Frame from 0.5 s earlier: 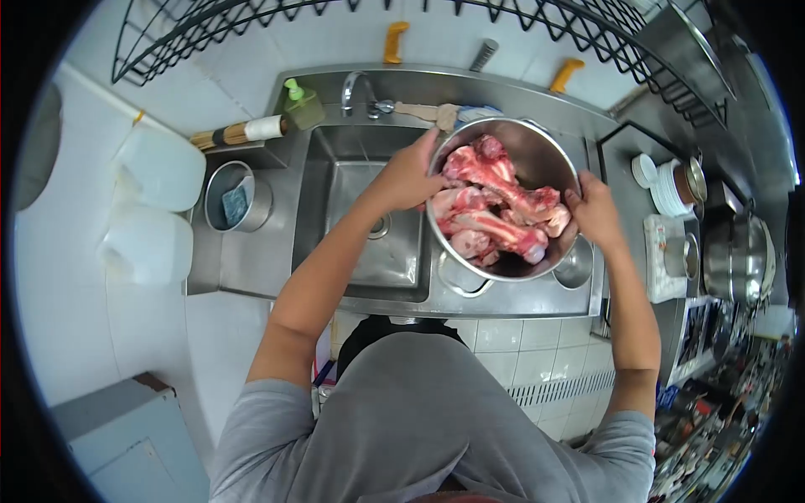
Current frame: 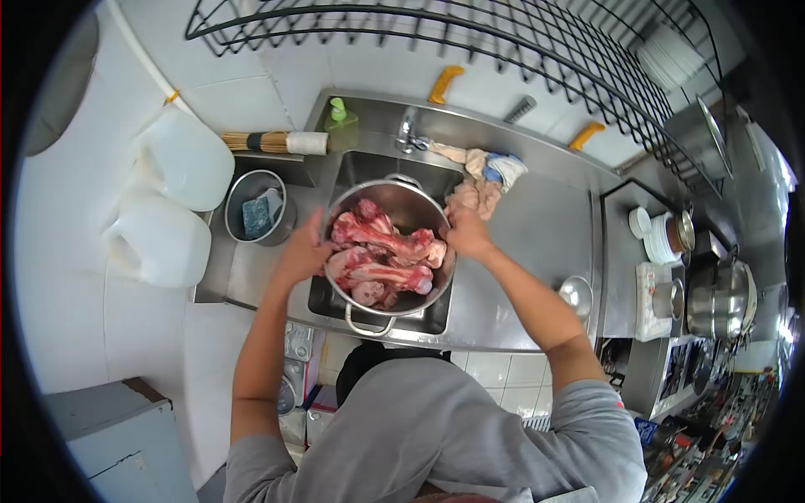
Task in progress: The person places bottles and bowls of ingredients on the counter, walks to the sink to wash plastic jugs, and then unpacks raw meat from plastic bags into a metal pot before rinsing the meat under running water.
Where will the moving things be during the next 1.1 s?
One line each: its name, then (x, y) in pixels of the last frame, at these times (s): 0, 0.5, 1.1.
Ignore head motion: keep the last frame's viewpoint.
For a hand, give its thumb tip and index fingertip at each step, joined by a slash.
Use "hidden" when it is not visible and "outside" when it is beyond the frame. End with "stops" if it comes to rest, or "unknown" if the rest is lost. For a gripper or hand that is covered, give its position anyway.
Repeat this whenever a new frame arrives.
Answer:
metal pot of raw meat bones: (387, 249) (387, 230) (392, 215)
left hand: (327, 247)/(320, 210) (341, 230)/(332, 214) (375, 199)/(375, 199)
right hand: (443, 226)/(446, 216) (429, 160)/(434, 176) (429, 147)/(430, 137)

